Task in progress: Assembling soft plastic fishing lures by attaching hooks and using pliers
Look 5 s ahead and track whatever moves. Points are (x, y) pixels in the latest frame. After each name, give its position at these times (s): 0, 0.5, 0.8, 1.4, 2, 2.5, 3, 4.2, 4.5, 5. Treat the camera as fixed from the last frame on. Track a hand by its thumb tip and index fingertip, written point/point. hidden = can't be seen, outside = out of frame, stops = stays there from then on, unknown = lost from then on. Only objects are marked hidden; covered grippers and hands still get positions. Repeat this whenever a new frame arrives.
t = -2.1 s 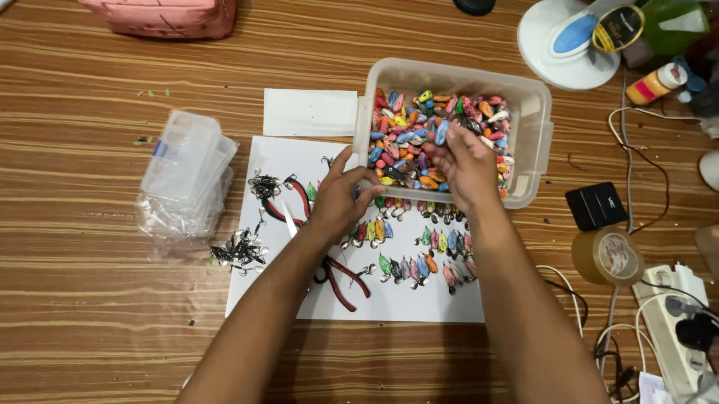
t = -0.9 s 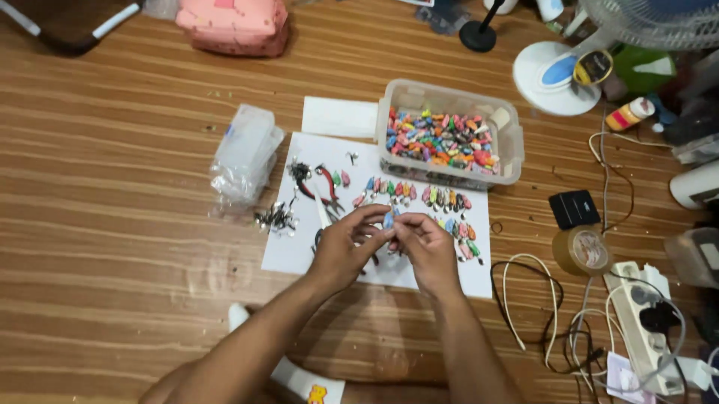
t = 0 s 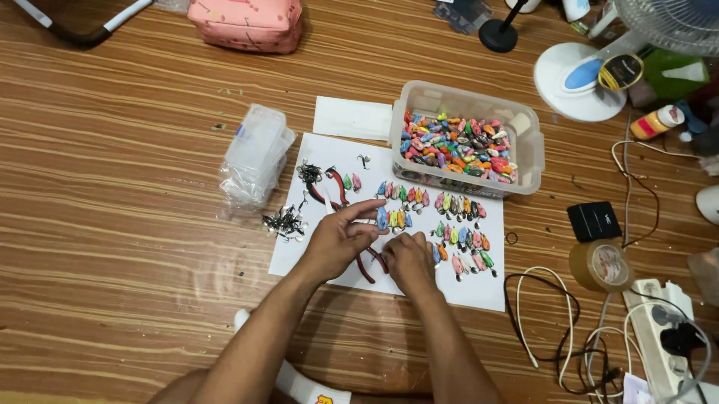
blue soft plastic lure body: (382, 218) (393, 230) (402, 241) (397, 233) (415, 256) (400, 226) (389, 218) (397, 236) stops
black fishing hook with spinner blade: (400, 246) (415, 241) (425, 241) hidden hidden hidden hidden hidden hidden hidden
thin threading wire: hidden hidden hidden hidden hidden (434, 215) (404, 235) hidden hidden hidden
left hand: (375, 240)/(381, 203) (373, 248)/(395, 212) (384, 250)/(405, 225) (400, 241)/(400, 225) (415, 266)/(424, 248) (392, 221)/(400, 208) (374, 211)/(388, 202) (386, 233)/(401, 226) stops
right hand: (387, 255)/(386, 251) (422, 247)/(424, 239) (435, 248)/(432, 243) (409, 246)/(404, 247) (430, 235)/(433, 219) (445, 234)/(440, 225) (417, 247)/(414, 238) (404, 258)/(406, 252) stops

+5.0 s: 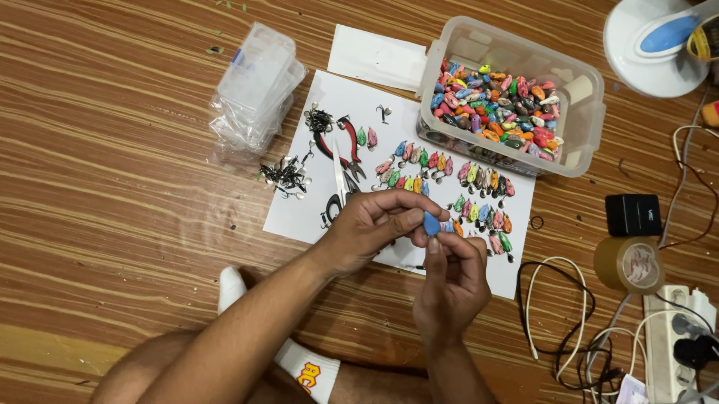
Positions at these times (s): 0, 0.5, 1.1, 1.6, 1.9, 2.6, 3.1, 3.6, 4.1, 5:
blue soft plastic lure body: (431, 223) (428, 222) (425, 220) (423, 219) (428, 224) (421, 226) (418, 218) (425, 224) (424, 222) (418, 221)
left hand: (416, 221)/(436, 213) (415, 219)/(432, 211) (413, 218)/(430, 210) (411, 208)/(427, 201) (416, 215)/(433, 208) (412, 215)/(423, 213) (404, 206)/(421, 203) (429, 243)/(424, 211) (429, 241)/(419, 196) (418, 221)/(425, 212)
right hand: (433, 247)/(436, 241) (430, 247)/(433, 240) (429, 244)/(429, 237) (429, 236)/(432, 231) (429, 236)/(433, 230) (422, 243)/(421, 240) (417, 239)/(418, 231) (412, 244)/(413, 246) (409, 240)/(415, 249) (437, 223)/(437, 214)

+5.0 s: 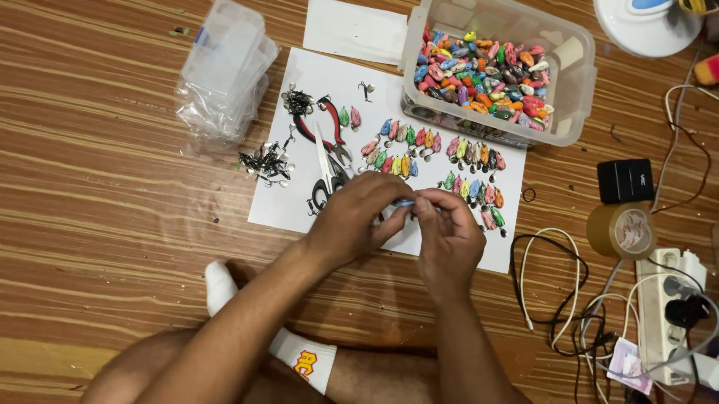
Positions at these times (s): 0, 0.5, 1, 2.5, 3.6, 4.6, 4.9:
blue soft plastic lure body: (403, 203) (394, 204) (404, 212) (402, 216) (430, 198) (428, 208) (430, 206)
black fishing hook with spinner blade: hidden hidden hidden (380, 220) (416, 204) (413, 209) (418, 205)
thin threading wire: hidden (431, 197) hidden (425, 219) hidden hidden hidden
left hand: (403, 203)/(410, 194) (393, 202)/(393, 196) (394, 212)/(398, 203) (410, 225)/(409, 218) (402, 195)/(403, 179) (407, 197)/(403, 205) (412, 210)/(406, 202)
right hand: (423, 204)/(423, 194) (473, 191)/(472, 185) (415, 217)/(411, 214) (431, 221)/(434, 222) (440, 205)/(438, 188) (431, 215)/(433, 199) (426, 208)/(428, 195)

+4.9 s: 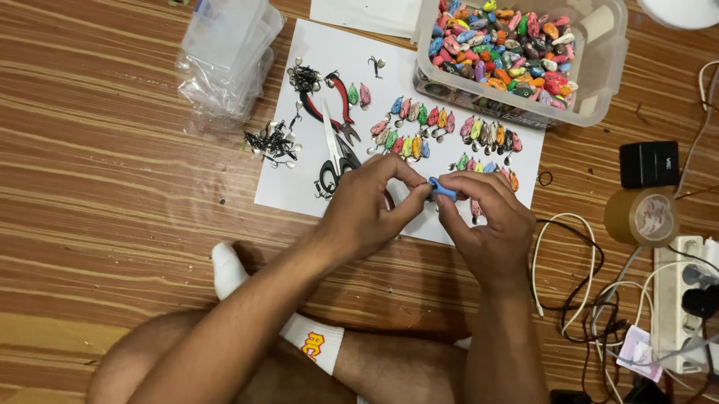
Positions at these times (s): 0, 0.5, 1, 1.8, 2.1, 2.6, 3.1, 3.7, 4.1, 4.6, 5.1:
blue soft plastic lure body: (443, 190) (445, 194) (445, 192) (446, 192) (448, 190) (444, 190) (430, 196) (426, 213) (426, 206) (449, 192) (446, 186)
black fishing hook with spinner blade: (430, 189) (433, 194) (428, 193) (430, 200) (433, 199) (431, 198) hidden hidden hidden (451, 205) (430, 192)
left hand: (424, 193)/(417, 185) (424, 193)/(420, 200) (412, 177)/(424, 167) (423, 190)/(422, 190) (428, 188)/(423, 191) (422, 187)/(423, 193) (422, 192)/(440, 182) (427, 205)/(432, 197) (428, 194)/(429, 194) (433, 205)/(438, 193) (425, 195)/(425, 187)
right hand: (439, 192)/(441, 178) (444, 206)/(447, 188) (443, 202)/(452, 184) (471, 192)/(473, 190) (473, 186)/(473, 184) (469, 182)/(468, 177) (445, 197)/(443, 190) (444, 203)/(441, 201) (449, 203)/(445, 202) (467, 189)/(464, 182) (475, 180)/(472, 175)

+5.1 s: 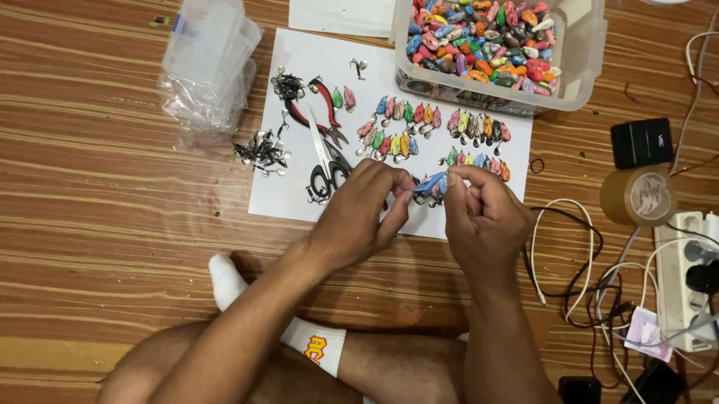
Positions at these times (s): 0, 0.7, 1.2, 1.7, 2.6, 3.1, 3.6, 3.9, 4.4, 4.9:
blue soft plastic lure body: (429, 184) (426, 187) (421, 197) (404, 202) (411, 187) (399, 187) (399, 174) (404, 176) stops
left hand: (409, 194)/(409, 187) (404, 190)/(406, 186) (417, 203)/(421, 186) (405, 193)/(408, 190) (408, 196)/(388, 179) (394, 196)/(377, 185) (395, 177)/(375, 162) (399, 178)/(389, 162) (402, 199)/(391, 193) (398, 185)/(383, 192)
right hand: (457, 176)/(454, 171) (450, 185)/(447, 178) (437, 193)/(433, 185) (425, 196)/(422, 193) (429, 188)/(419, 177) (537, 186)/(537, 176) (412, 190)/(412, 188) (422, 192)/(414, 192) (423, 191)/(419, 188) (426, 189)/(420, 185)

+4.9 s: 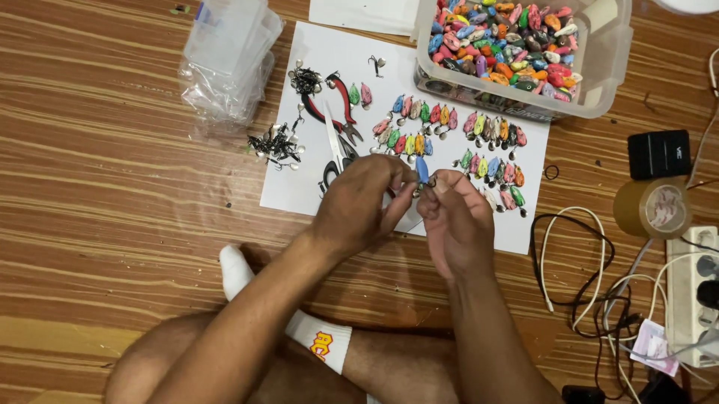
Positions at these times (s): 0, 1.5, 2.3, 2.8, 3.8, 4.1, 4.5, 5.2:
blue soft plastic lure body: (422, 169) (415, 183) (413, 179) (419, 182) (399, 159) (402, 161) (403, 180) (418, 184)
black fishing hook with spinner blade: (426, 185) (428, 189) (424, 188) (431, 190) (409, 187) (408, 177) (413, 186) hidden
left hand: (412, 182)/(397, 188) (411, 192)/(398, 174) (409, 190)/(391, 161) (418, 192)/(405, 161) (395, 160)/(401, 138) (398, 163)/(402, 139) (401, 183)/(417, 170) (409, 174)/(412, 174)
right hand: (440, 187)/(434, 183) (439, 186)/(433, 185) (434, 193)/(427, 195) (441, 193)/(435, 193) (402, 179)/(401, 167) (417, 179)/(416, 174) (423, 188)/(423, 182) (427, 196)/(434, 178)

